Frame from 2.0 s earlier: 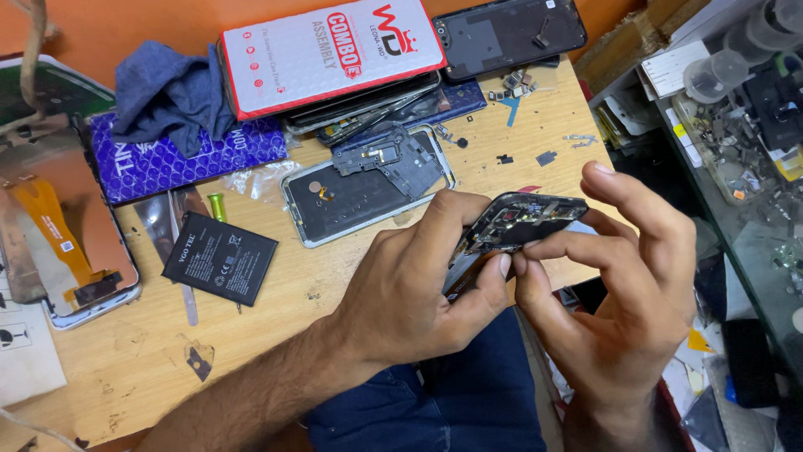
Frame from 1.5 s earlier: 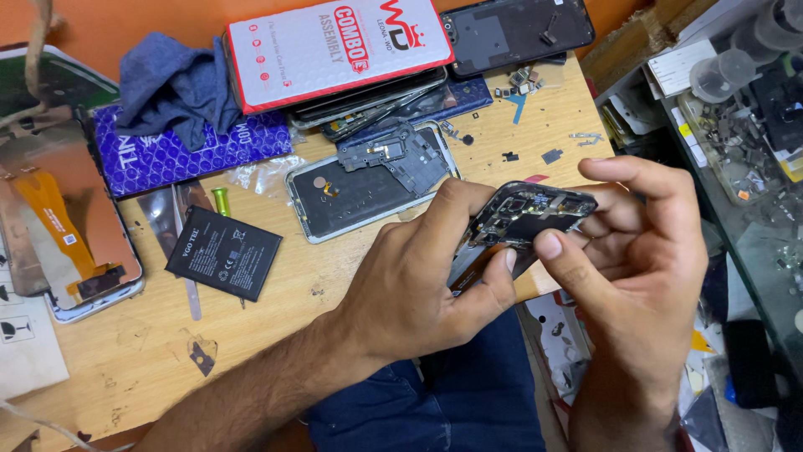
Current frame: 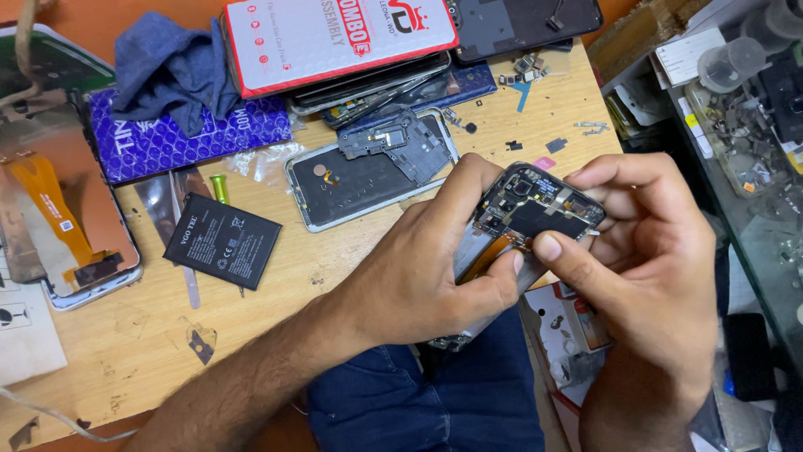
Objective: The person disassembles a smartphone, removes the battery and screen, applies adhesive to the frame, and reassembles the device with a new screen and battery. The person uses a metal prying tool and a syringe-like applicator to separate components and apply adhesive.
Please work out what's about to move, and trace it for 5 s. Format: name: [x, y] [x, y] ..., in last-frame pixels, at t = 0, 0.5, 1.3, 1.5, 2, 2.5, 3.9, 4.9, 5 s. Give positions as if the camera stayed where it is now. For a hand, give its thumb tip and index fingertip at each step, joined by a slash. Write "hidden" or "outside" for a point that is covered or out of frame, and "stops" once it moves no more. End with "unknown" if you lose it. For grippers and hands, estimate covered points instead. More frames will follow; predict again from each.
left hand: [515, 268]/[510, 201] [513, 259]/[506, 197] [515, 272]/[510, 193] [513, 274]/[510, 192] [514, 267]/[509, 197] [514, 226]/[503, 191] [509, 226]/[502, 195] [499, 245]/[495, 200] [498, 248]/[496, 198]
right hand: [545, 239]/[582, 172] [544, 232]/[585, 169] [549, 236]/[581, 171] [545, 236]/[578, 170] [548, 236]/[568, 175] [543, 233]/[556, 174] [529, 235]/[557, 172] [525, 247]/[554, 182] [523, 247]/[553, 182]

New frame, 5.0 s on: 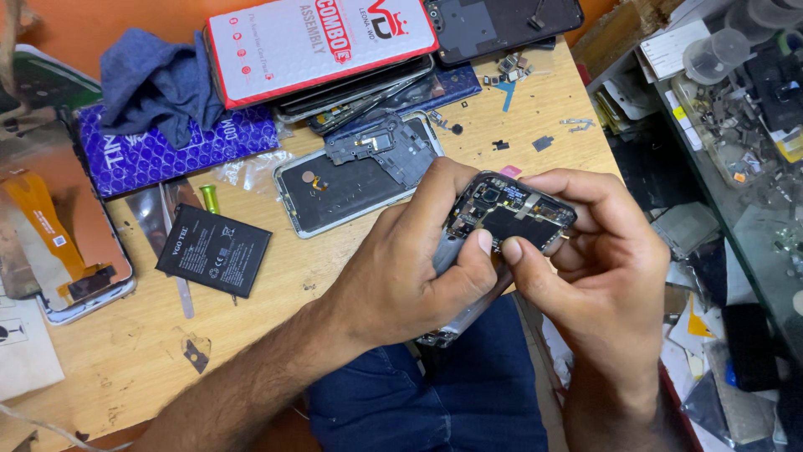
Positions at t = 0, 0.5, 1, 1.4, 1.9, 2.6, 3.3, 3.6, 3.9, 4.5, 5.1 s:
opened smartphone with new screen: [488, 254] [473, 261] [465, 335] [459, 349] [461, 346] [491, 204] [555, 303] [548, 308] [556, 328] [553, 314] [558, 274]
left hand: [483, 247]/[480, 198] [471, 242]/[479, 181] [493, 276]/[528, 258] [489, 297]/[533, 289] [491, 290]/[529, 276] [431, 184]/[447, 136] [497, 294]/[509, 278] [464, 305]/[501, 295] [478, 349]/[516, 326] [469, 322]/[514, 308] [483, 207]/[492, 189]
right hand: [510, 245]/[536, 180] [505, 242]/[531, 171] [525, 356]/[517, 299] [500, 367]/[496, 321] [480, 342]/[484, 312] [477, 287]/[524, 193] [626, 374]/[556, 237] [615, 370]/[543, 242] [654, 388]/[532, 250] [629, 380]/[534, 234] [597, 337]/[581, 222]

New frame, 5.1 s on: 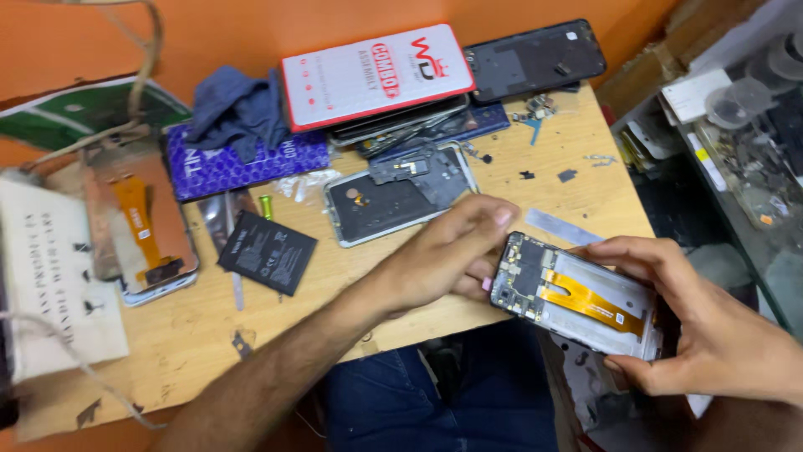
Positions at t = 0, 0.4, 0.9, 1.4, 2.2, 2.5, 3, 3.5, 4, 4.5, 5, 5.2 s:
opened smartphone with new screen: [577, 298] [552, 277] [566, 276] [552, 270] [557, 284] [559, 286] [549, 298] [547, 303] [548, 308] [565, 285] [521, 260] [473, 242]
black phone battery: [267, 252] [267, 252] [237, 250] [608, 273] [569, 290] [568, 291] [557, 306] [551, 311] [550, 316] [577, 288] hidden hidden
left hand: [508, 230]/[516, 215] [522, 242]/[524, 209] [545, 241]/[540, 200] [523, 241]/[529, 219] [506, 246]/[516, 231] [506, 248]/[518, 231] [528, 280]/[525, 247] [522, 284]/[519, 251] [512, 284]/[512, 259] [502, 240]/[507, 236] [507, 295]/[518, 229] [492, 245]/[490, 205]
right hand: [615, 364]/[601, 251] [505, 256]/[521, 188] [249, 281]/[228, 212] [577, 326]/[596, 257] [556, 341]/[552, 289] [576, 322]/[565, 277] [567, 325]/[571, 289] [559, 332]/[569, 291] [556, 332]/[571, 284] [563, 305]/[567, 296] [528, 287]/[570, 270] [473, 280]/[502, 257]

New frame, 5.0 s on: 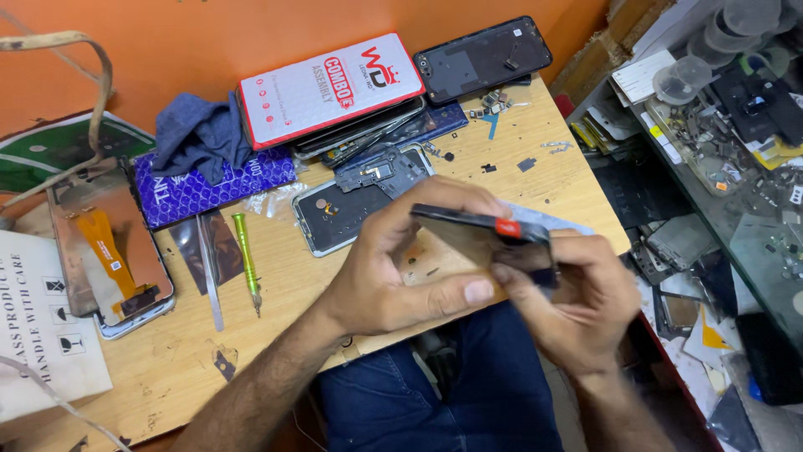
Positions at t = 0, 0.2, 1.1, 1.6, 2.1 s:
opened smartphone with new screen: [483, 245] [439, 233] [406, 215] [413, 217] [410, 210]
left hand: [470, 279]/[474, 215] [454, 233]/[449, 196] [421, 187]/[418, 173] [428, 194]/[423, 181] [431, 184]/[423, 177]
right hand: [496, 272]/[532, 250] [444, 271]/[470, 245] [461, 214]/[449, 213] [462, 217]/[452, 218] [462, 205]/[456, 209]

